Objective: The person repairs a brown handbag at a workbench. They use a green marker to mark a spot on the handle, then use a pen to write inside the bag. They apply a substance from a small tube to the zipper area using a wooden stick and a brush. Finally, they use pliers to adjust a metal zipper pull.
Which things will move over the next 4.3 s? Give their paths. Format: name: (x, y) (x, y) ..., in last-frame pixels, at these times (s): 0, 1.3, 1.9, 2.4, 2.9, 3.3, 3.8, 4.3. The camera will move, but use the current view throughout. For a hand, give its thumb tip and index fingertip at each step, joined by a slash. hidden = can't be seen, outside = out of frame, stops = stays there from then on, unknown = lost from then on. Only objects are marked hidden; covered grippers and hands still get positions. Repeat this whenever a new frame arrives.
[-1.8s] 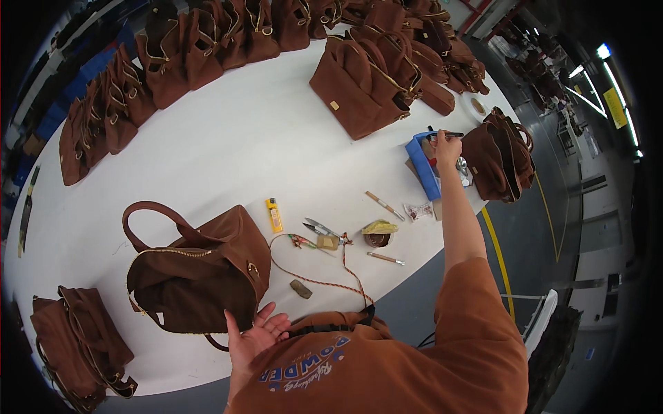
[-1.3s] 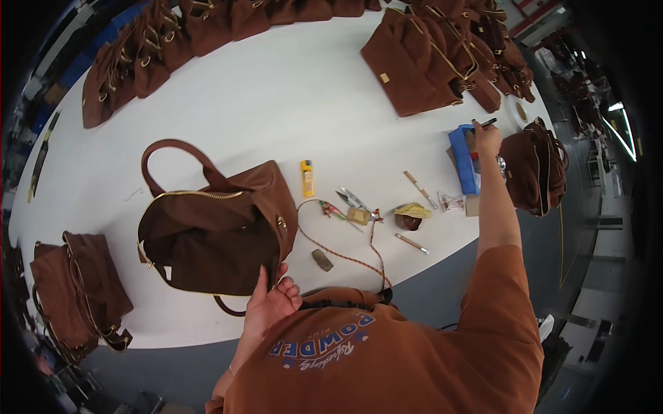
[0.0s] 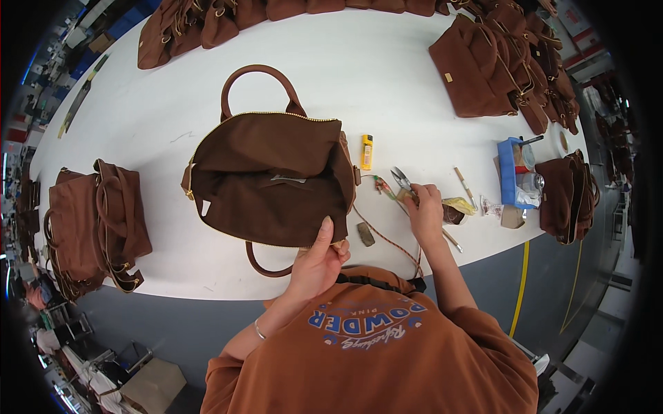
small tan rubber block: (408, 195) (384, 204) (352, 211) (363, 203) (352, 205) (378, 161) (348, 154) (361, 144)
left hand: (323, 220)/(338, 228) (336, 209)/(347, 217) (336, 206)/(344, 217) (334, 205)/(347, 210) (334, 206)/(346, 214) (370, 244)/(365, 251) (361, 172)/(338, 142) (353, 168)/(338, 142)
right hand: (409, 200)/(413, 189) (396, 212)/(391, 199) (369, 214)/(365, 205) (374, 210)/(370, 199) (367, 212)/(362, 199) (390, 170)/(390, 159) (365, 160)/(359, 147) (378, 151)/(373, 140)

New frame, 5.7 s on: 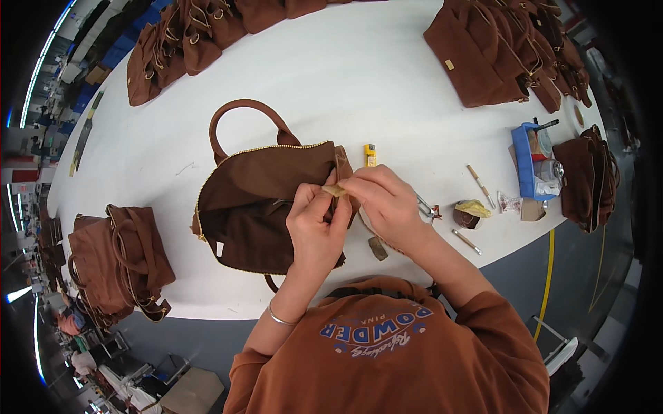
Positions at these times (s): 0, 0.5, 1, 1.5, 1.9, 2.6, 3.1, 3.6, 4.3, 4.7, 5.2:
small tan rubber block: (335, 190) (356, 174) (337, 189) (331, 194) (344, 179) (339, 179) (348, 185) (348, 169) (343, 180) (364, 184) (368, 176)
left hand: (345, 197)/(340, 183) (343, 196)/(339, 179) (342, 194)/(336, 169) (340, 195)/(337, 173) (343, 195)/(338, 176) (342, 199)/(337, 179) (344, 198)/(340, 177) (345, 200)/(340, 175) stops
right hand: (357, 192)/(349, 180) (373, 183)/(365, 170) (359, 191)/(354, 180) (355, 195)/(348, 183) (358, 182)/(356, 174) (349, 183)/(351, 175) (356, 190)/(358, 183) (354, 178)/(357, 170) (352, 189)/(355, 181) (368, 191)/(367, 181) (370, 182)/(369, 170)

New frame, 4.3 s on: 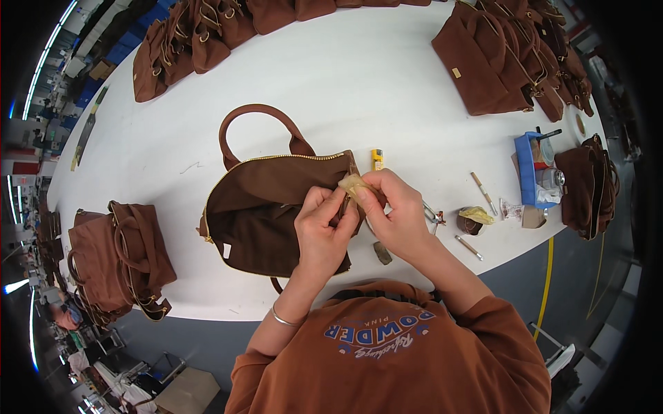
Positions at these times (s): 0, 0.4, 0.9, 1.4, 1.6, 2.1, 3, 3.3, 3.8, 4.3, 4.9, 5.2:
small tan rubber block: (353, 185) (374, 190) (377, 182) (344, 190) (375, 178) (351, 184) (375, 157) (387, 162) (371, 166) (354, 178) (375, 173) (352, 184)
left hand: (353, 205)/(348, 178) (354, 205)/(350, 177) (354, 204)/(349, 176) (354, 203)/(351, 181) (352, 203)/(349, 179) (353, 202)/(348, 176) (351, 200)/(346, 174) (354, 197)/(347, 173) (347, 188)/(343, 173) stops
right hand: (362, 194)/(365, 187) (378, 196)/(377, 187) (380, 187)/(379, 176) (364, 197)/(360, 184) (383, 182)/(381, 171) (372, 182)/(370, 172) (386, 166)/(383, 156) (392, 169)/(393, 161) (380, 174)/(380, 165) (378, 183)/(367, 170) (391, 183)/(382, 169) (376, 185)/(367, 174)

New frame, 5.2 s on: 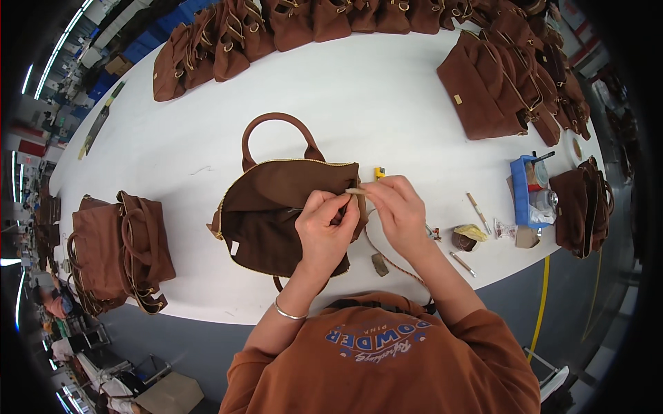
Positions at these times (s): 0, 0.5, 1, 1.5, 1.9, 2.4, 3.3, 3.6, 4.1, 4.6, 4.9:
open brown handbag with gold zipper: (290, 216) (289, 214) (288, 211) (290, 207) (290, 210) (290, 210) (308, 210) (309, 215) (310, 211) stops
small tan rubber block: (356, 191) (356, 180) (360, 162) (388, 152) (410, 163) (404, 186) stops
left hand: (354, 200)/(350, 193) (325, 162)/(321, 148) (325, 146)/(318, 149) (324, 153)/(313, 135) (246, 170)/(248, 173) (200, 250)/(190, 236) (231, 228)/(244, 220) (230, 232)/(246, 225) (237, 221)/(243, 216) (258, 235)/(250, 231) (286, 238)/(280, 223)
right hand: (377, 196)/(370, 184) (367, 188)/(365, 178) (367, 168)/(365, 155) (390, 160)/(392, 150) (417, 167)/(422, 153) (375, 211)/(381, 231) (393, 205)/(411, 227) (387, 212)/(406, 232) (386, 209)/(405, 231) (381, 209)/(402, 228) (370, 199)/(390, 208)

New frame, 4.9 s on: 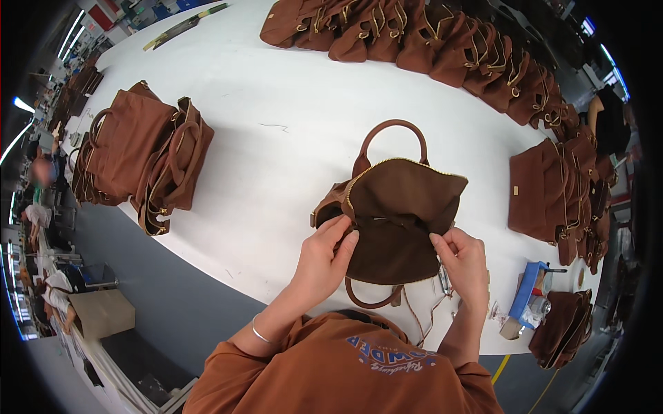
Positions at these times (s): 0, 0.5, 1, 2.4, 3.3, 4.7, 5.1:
open brown handbag with gold zipper: (394, 220) (390, 223) (393, 220) (371, 239) (387, 242) (393, 235) (378, 233)
small tan rubber block: (452, 240) (452, 240) (452, 240) (452, 240) (452, 240) (448, 237) (408, 218)
left hand: (354, 234)/(351, 218) (344, 223)/(350, 215) (345, 226)/(348, 217) (350, 215)/(351, 205) (392, 234)/(396, 224) (400, 219)/(404, 209) (395, 226)/(400, 219)
right hand: (435, 237)/(445, 253) (429, 238)/(435, 240) (348, 207)/(358, 213) (392, 213)/(395, 204) (414, 238)/(419, 230) (452, 236)/(456, 217) (412, 235)/(419, 217)

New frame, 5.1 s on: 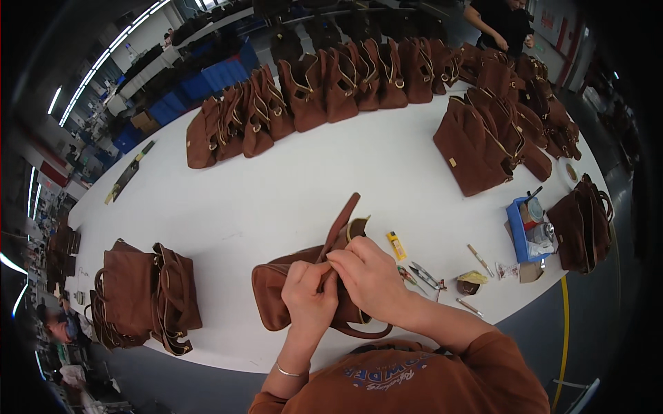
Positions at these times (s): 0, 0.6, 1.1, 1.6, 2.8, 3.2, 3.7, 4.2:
small tan rubber block: (329, 262) hidden hidden (344, 242) (322, 259) (327, 266) (342, 265) (330, 258)
left hand: (331, 271)/(329, 265) (334, 264)/(332, 259) (340, 263)/(337, 258) (337, 260)/(335, 255) (341, 257)/(337, 254) (338, 259)/(335, 255) (333, 265)/(331, 259) (332, 267)/(331, 261)
right hand: (340, 272)/(335, 257) (336, 257)/(329, 241) (341, 252)/(333, 237) (342, 229)/(340, 213) (344, 252)/(341, 246) (347, 251)/(345, 247) (355, 258)/(353, 250) (343, 262)/(343, 252)

